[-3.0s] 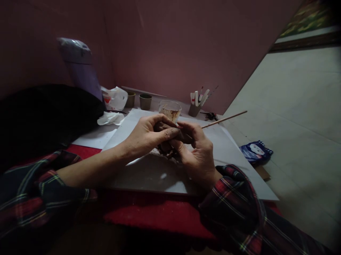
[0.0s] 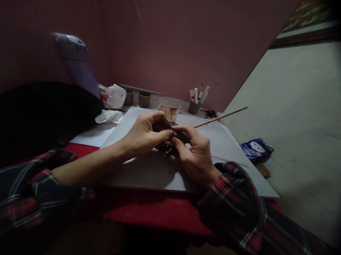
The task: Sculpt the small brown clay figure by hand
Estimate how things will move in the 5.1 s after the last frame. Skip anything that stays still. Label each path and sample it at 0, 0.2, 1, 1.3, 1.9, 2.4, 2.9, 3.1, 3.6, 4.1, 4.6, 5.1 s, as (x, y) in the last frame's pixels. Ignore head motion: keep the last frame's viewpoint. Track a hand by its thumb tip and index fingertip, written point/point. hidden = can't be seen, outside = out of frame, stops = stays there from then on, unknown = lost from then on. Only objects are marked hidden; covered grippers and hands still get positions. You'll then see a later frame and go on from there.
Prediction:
left hand: (177, 134)/(171, 132) (176, 130)/(170, 128) (174, 128)/(168, 127) (176, 128)/(168, 127) stops

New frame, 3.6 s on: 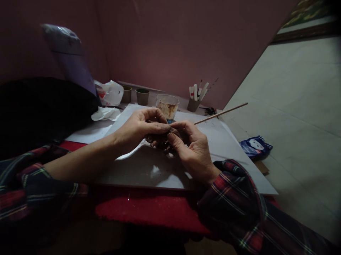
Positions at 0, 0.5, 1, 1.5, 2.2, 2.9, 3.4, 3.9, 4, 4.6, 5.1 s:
small brown clay piece: (170, 132) (169, 132) (169, 133) (169, 134) (169, 134) (170, 134) (170, 134) (171, 131) (171, 129) (189, 115) (174, 124)
left hand: (175, 128)/(166, 126) (173, 127)/(166, 126) (173, 127)/(165, 128) (174, 126)/(166, 129) (174, 125)/(165, 129) (175, 126)/(166, 131) (174, 126)/(167, 130) (179, 125)/(165, 125) (178, 122)/(164, 123) (175, 131)/(174, 118) (175, 135)/(178, 115)
right hand: (167, 134)/(167, 129) (167, 135)/(167, 130) (165, 137)/(165, 131) (166, 139)/(165, 134) (165, 138)/(165, 133) (166, 139)/(165, 134) (166, 139)/(166, 134) (168, 132)/(170, 128) (174, 125)/(175, 127) (190, 121)/(193, 107) (161, 141)/(179, 105)

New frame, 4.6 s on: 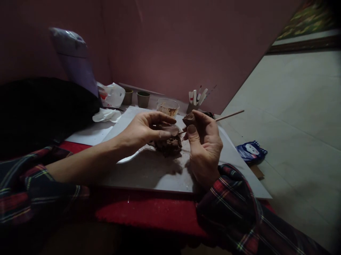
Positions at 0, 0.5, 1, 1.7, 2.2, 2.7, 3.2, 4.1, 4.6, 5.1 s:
small brown clay piece: (190, 120) (175, 128) (176, 127) (173, 127) (172, 129) (171, 131) (173, 125) (170, 133) (172, 128) (165, 128)
left hand: (177, 135)/(175, 122) (176, 139)/(179, 119) (177, 122)/(175, 125) (176, 124)/(175, 126) (175, 119)/(177, 126) (179, 133)/(174, 127) (179, 124)/(179, 123) (174, 129)/(170, 128) (173, 132)/(174, 122) (168, 129)/(171, 123)
right hand: (191, 125)/(194, 113) (163, 145)/(181, 111) (166, 138)/(180, 114) (170, 138)/(176, 119) (170, 137)/(178, 115) (173, 136)/(174, 126) (178, 134)/(181, 124) (171, 135)/(170, 130) (176, 136)/(177, 123) (170, 142)/(168, 124)

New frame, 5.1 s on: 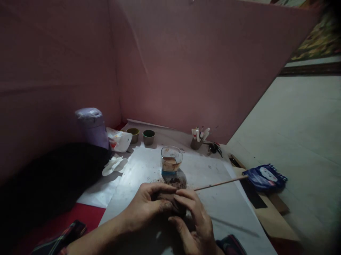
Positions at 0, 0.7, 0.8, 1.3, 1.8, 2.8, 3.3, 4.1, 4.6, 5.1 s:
left hand: (175, 207)/(177, 192) (171, 203)/(175, 191) (172, 204)/(175, 192) (172, 204)/(175, 191) (172, 205)/(176, 192) (172, 205)/(176, 192) (172, 204)/(177, 191) (169, 196)/(173, 190) (173, 201)/(176, 190) (175, 199)/(175, 194)
right hand: (177, 216)/(175, 202) (179, 209)/(175, 198) (179, 208)/(175, 199) (178, 210)/(172, 203) (178, 210)/(173, 203) (179, 209)/(172, 203) (179, 208)/(173, 202) (173, 210)/(176, 191) (180, 205)/(174, 192) (172, 209)/(171, 190)

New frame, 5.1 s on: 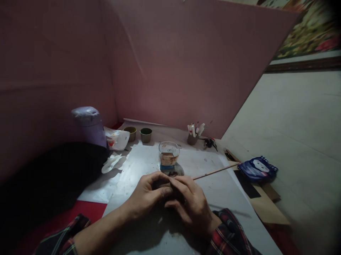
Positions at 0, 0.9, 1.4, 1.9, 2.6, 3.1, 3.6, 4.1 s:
left hand: (174, 188)/(174, 184) (170, 186)/(174, 183) (173, 196)/(176, 184) (171, 192)/(175, 188) (171, 190)/(173, 191) (167, 191)/(172, 187) (167, 185)/(170, 173) (169, 185)/(169, 188)
right hand: (171, 198)/(169, 180) (177, 193)/(172, 184) (178, 194)/(174, 184) (180, 193)/(173, 185) (179, 190)/(172, 186) (182, 189)/(175, 183) (177, 188)/(176, 176) (177, 190)/(173, 180)

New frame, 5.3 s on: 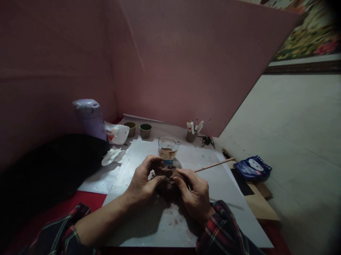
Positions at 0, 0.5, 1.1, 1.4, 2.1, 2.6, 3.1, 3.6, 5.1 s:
small brown clay piece: (168, 174) (168, 178) (170, 183) (170, 186) (168, 180) (169, 179) (168, 181) (169, 176) (168, 181)
left hand: (162, 176)/(163, 165) (166, 178)/(172, 170) (170, 188)/(173, 176) (170, 198)/(174, 172) (170, 186)/(172, 174) (170, 184)/(172, 176) (170, 183)/(171, 178) (169, 179)/(171, 166) (172, 187)/(176, 172)
right hand: (176, 178)/(174, 172) (168, 186)/(170, 173) (172, 188)/(171, 174) (171, 197)/(170, 178) (171, 191)/(171, 172) (176, 186)/(172, 174) (176, 188)/(172, 179) (181, 184)/(175, 174) (176, 187)/(171, 176)

